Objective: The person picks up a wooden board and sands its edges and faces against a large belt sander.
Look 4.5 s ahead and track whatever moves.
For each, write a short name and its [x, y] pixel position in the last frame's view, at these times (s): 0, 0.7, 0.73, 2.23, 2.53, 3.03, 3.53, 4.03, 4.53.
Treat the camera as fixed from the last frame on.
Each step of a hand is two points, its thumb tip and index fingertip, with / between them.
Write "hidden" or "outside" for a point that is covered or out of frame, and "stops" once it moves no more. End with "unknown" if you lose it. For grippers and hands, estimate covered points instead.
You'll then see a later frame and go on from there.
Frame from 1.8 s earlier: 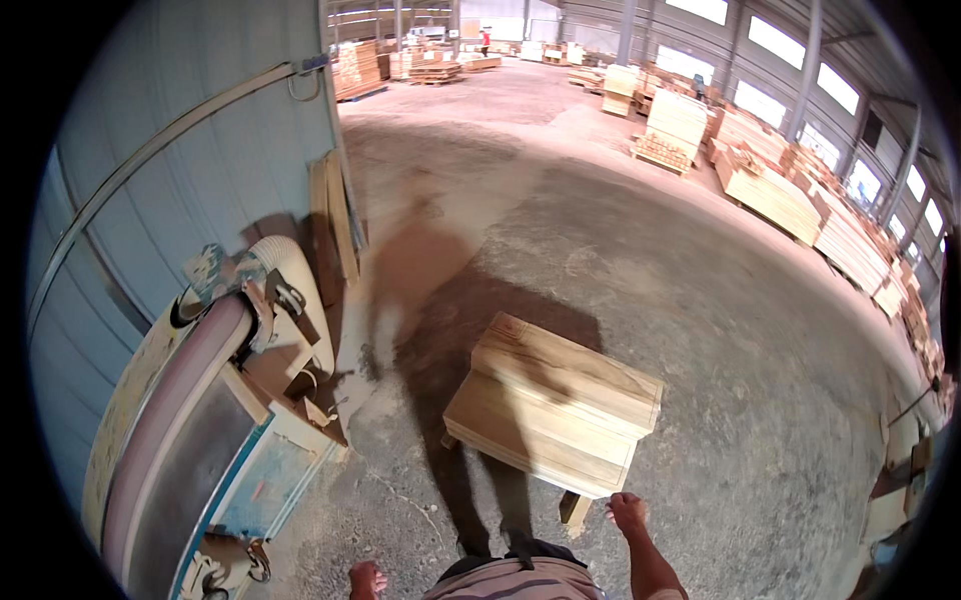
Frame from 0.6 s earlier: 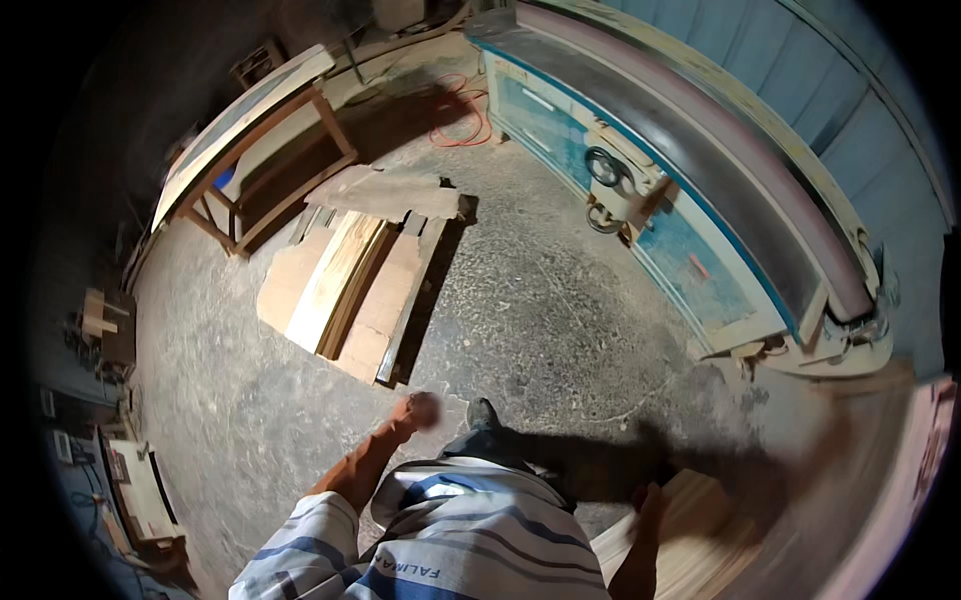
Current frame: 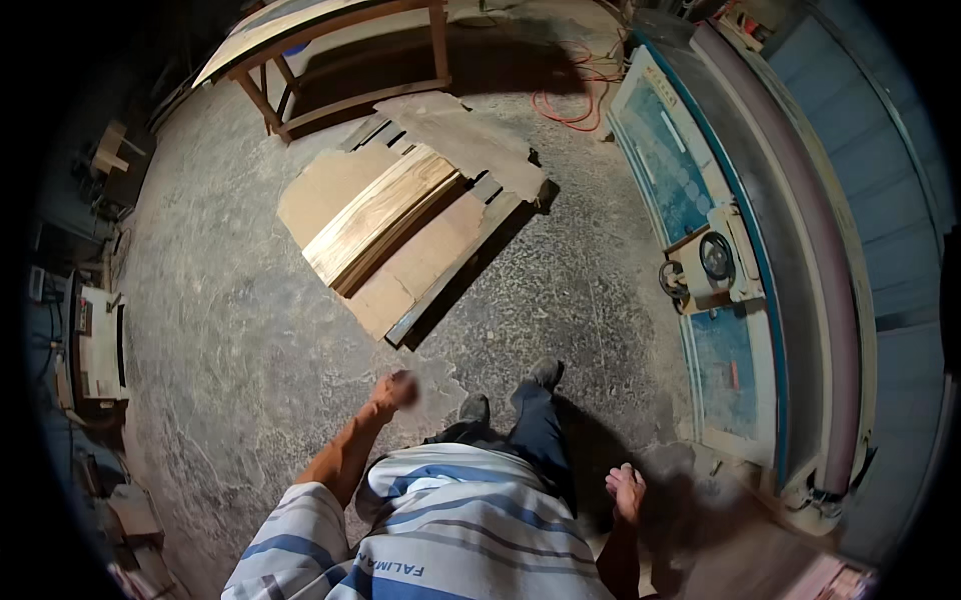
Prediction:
light wooden board with outline markings: [377, 211] [377, 211] [377, 211] [377, 211] [377, 211] [386, 211] [381, 223] [357, 211] [301, 192]
left hand: [413, 379]/[415, 382] [400, 319]/[403, 326] [399, 320]/[402, 327] [449, 276]/[455, 281] [465, 276]/[480, 276] [469, 279]/[484, 278] [473, 284]/[483, 286] [456, 271]/[463, 271] [385, 301]/[402, 303]
right hand: [628, 465]/[619, 468] [608, 257]/[601, 267] [604, 254]/[598, 263] [464, 177]/[470, 179] [457, 185]/[464, 177] [449, 186]/[460, 183] [451, 198]/[458, 200] [429, 195]/[437, 202] [355, 176]/[358, 184]

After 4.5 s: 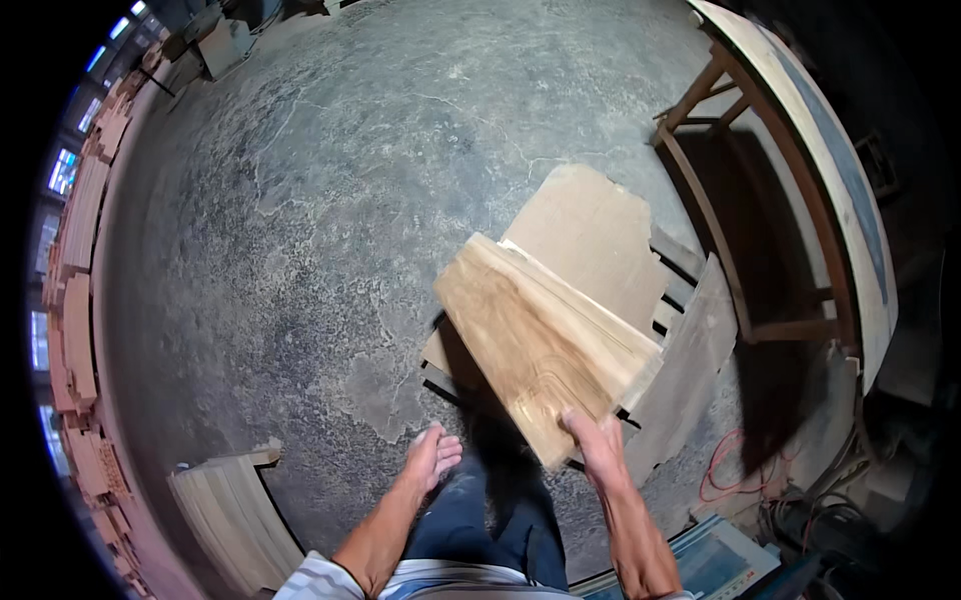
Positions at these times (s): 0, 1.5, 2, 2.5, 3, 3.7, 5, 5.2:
light wooden board with outline markings: [536, 340] [333, 552] [303, 597] outside outside outside outside outside
left hand: [437, 425]/[445, 432] [283, 598]/[277, 554] outside outside outside outside outside outside
right hand: [571, 417]/[568, 403] [570, 529]/[576, 491] [409, 571]/[409, 514] [315, 544]/[299, 498] [292, 569]/[274, 548] outside outside outside

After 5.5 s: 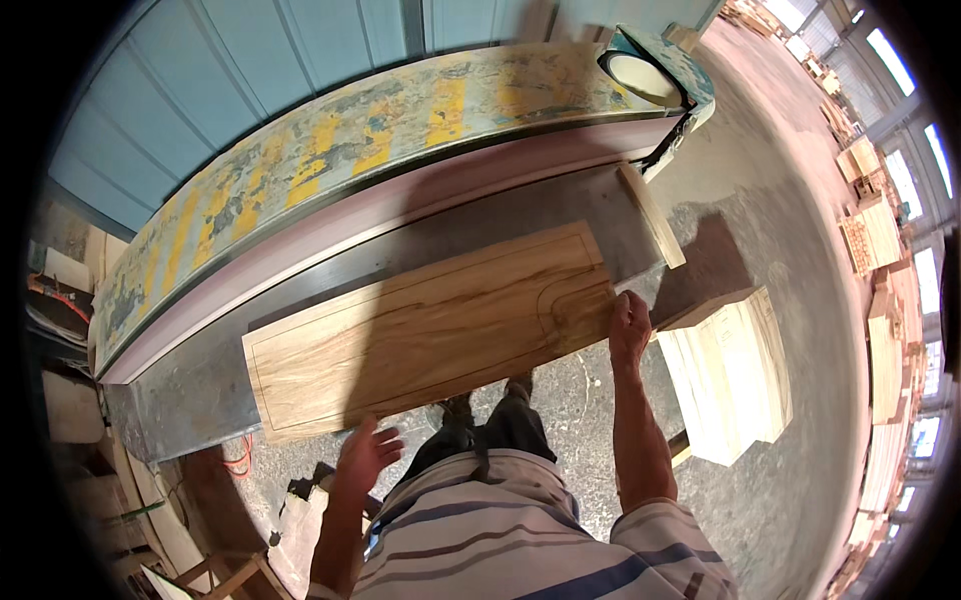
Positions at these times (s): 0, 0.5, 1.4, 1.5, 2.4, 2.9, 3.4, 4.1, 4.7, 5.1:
light wooden board with outline markings: [435, 331] [425, 323] [419, 281] [420, 277] [382, 282] [446, 266] [445, 263] [461, 255] [458, 255] [409, 274]
left hand: [358, 417]/[370, 421] [285, 430]/[279, 435] [280, 381]/[263, 388] [280, 384]/[262, 391] [237, 407]/[241, 408] [263, 364]/[269, 373] [278, 343]/[280, 351] [285, 334]/[283, 338] [288, 334]/[281, 336] [278, 365]/[270, 367]
right hand: [622, 298]/[625, 292] [604, 277]/[608, 273] [597, 231]/[599, 235] [597, 231]/[597, 233] [522, 251]/[534, 250] [582, 227]/[587, 231] [573, 229]/[578, 232] [588, 225]/[592, 227] [592, 223]/[595, 227] [562, 235]/[566, 239]

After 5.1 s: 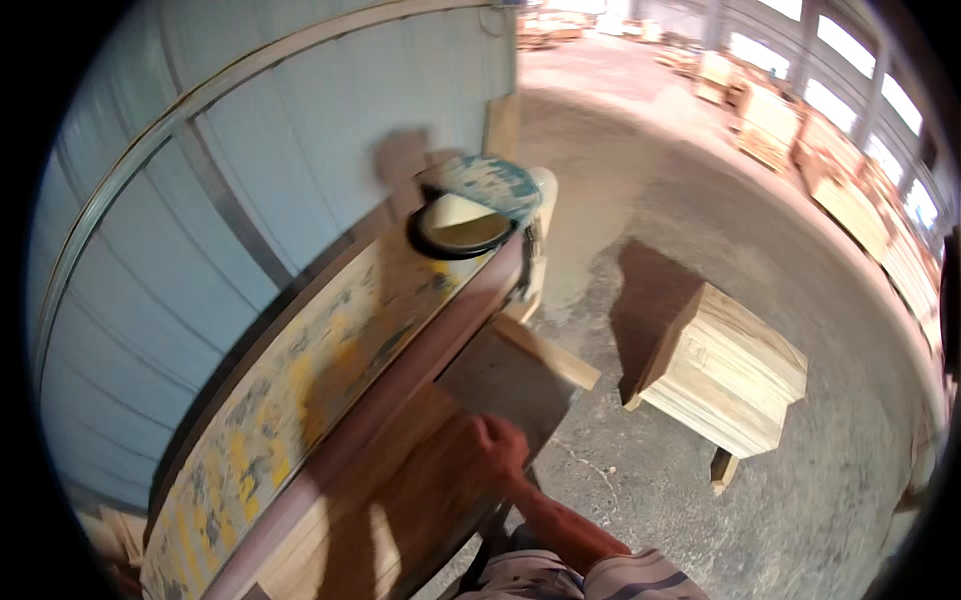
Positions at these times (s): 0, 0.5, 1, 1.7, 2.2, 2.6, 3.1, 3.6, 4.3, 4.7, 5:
light wooden board with outline markings: [378, 510] [388, 521] [402, 509] [398, 507] [372, 525] [417, 546] [405, 531] [386, 550] [389, 570] [405, 563] [416, 554]
left hand: outside outside outside outside outside [298, 598]/[306, 591] outside outside outside outside outside
right hand: [481, 424]/[489, 421] [512, 391]/[515, 386] [532, 385]/[522, 384] [507, 409]/[511, 409] [469, 460]/[476, 452] [506, 481]/[508, 470] [554, 405]/[540, 408] [554, 383]/[556, 361] [554, 386]/[548, 372] [547, 386]/[526, 383] [568, 409]/[548, 389]

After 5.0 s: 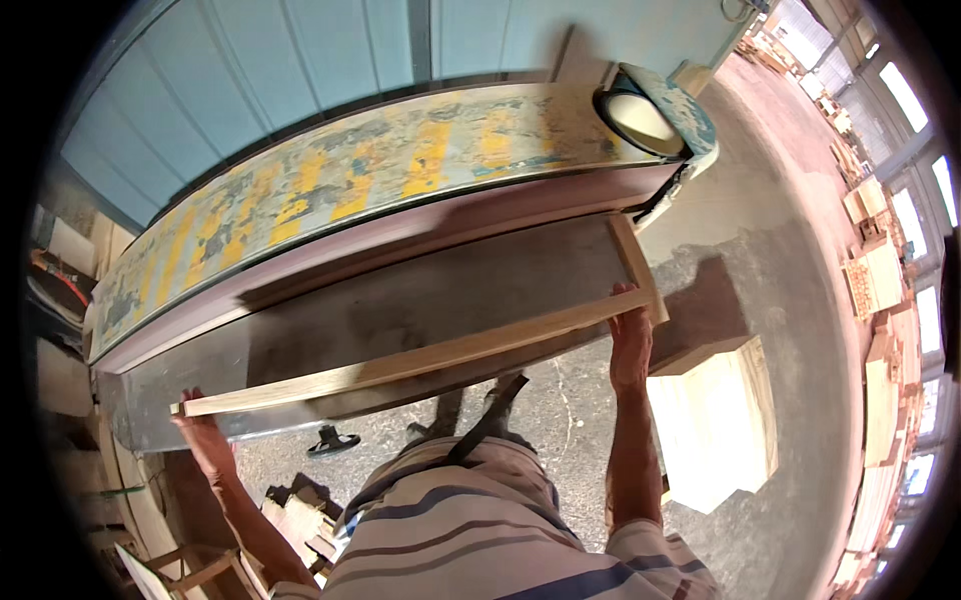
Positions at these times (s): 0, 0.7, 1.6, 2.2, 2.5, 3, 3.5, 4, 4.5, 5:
light wooden board with outline markings: [420, 363] [410, 353] [405, 343] [398, 320] [396, 322] [368, 332] [370, 326] [423, 305] [397, 310] [423, 304]
left hand: [177, 417]/[184, 391] [243, 401]/[243, 401] [269, 421]/[256, 425] [272, 393]/[258, 403] [264, 398]/[250, 405] [221, 407]/[214, 410] [227, 406]/[233, 413] [254, 397]/[259, 395] [235, 401]/[242, 411] [255, 369]/[258, 378]
right hand: [644, 311]/[629, 288] [583, 311]/[589, 318] [592, 315]/[600, 309] [597, 272]/[600, 270] [592, 282]/[586, 282] [515, 303]/[524, 299] [521, 297]/[531, 295] [584, 275]/[586, 279] [547, 286]/[554, 288] [572, 279]/[576, 281]

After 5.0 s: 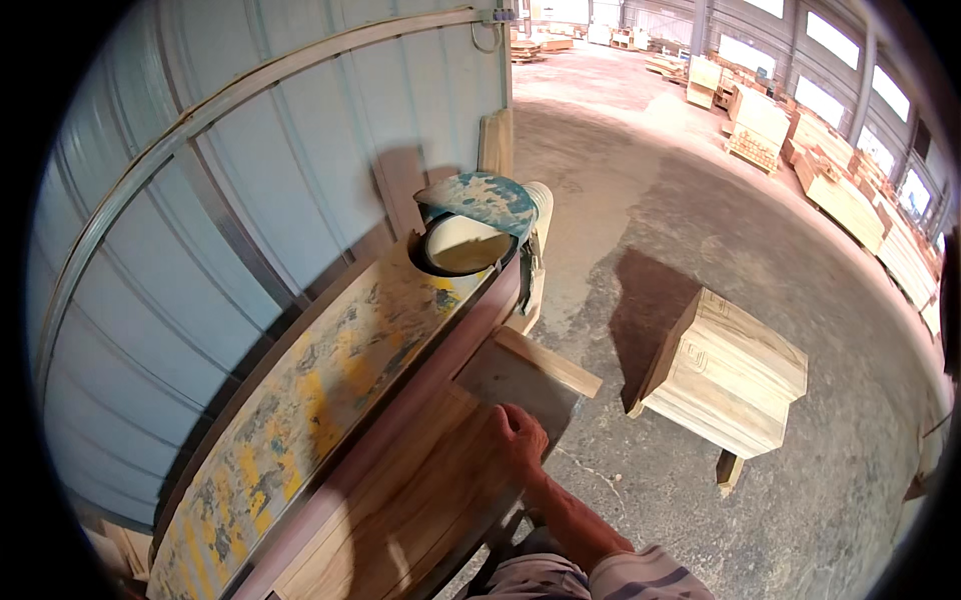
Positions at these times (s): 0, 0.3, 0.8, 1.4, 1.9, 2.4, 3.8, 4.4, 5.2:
light wooden board with outline markings: [405, 502] [408, 498] [413, 488] [420, 481] [398, 501] [393, 539] [408, 568] [399, 547] [364, 590]
left hand: outside [319, 598]/outside [315, 581]/[315, 584] [317, 568]/[310, 568] [322, 591]/[312, 591] outside outside outside outside
right hand: [500, 413]/[506, 410] [500, 411]/[506, 408] [504, 405]/[509, 404] [497, 407]/[503, 405] [486, 422]/[493, 419] [509, 402]/[512, 398] [500, 447]/[496, 443] [524, 408]/[514, 398] [518, 367]/[506, 361]

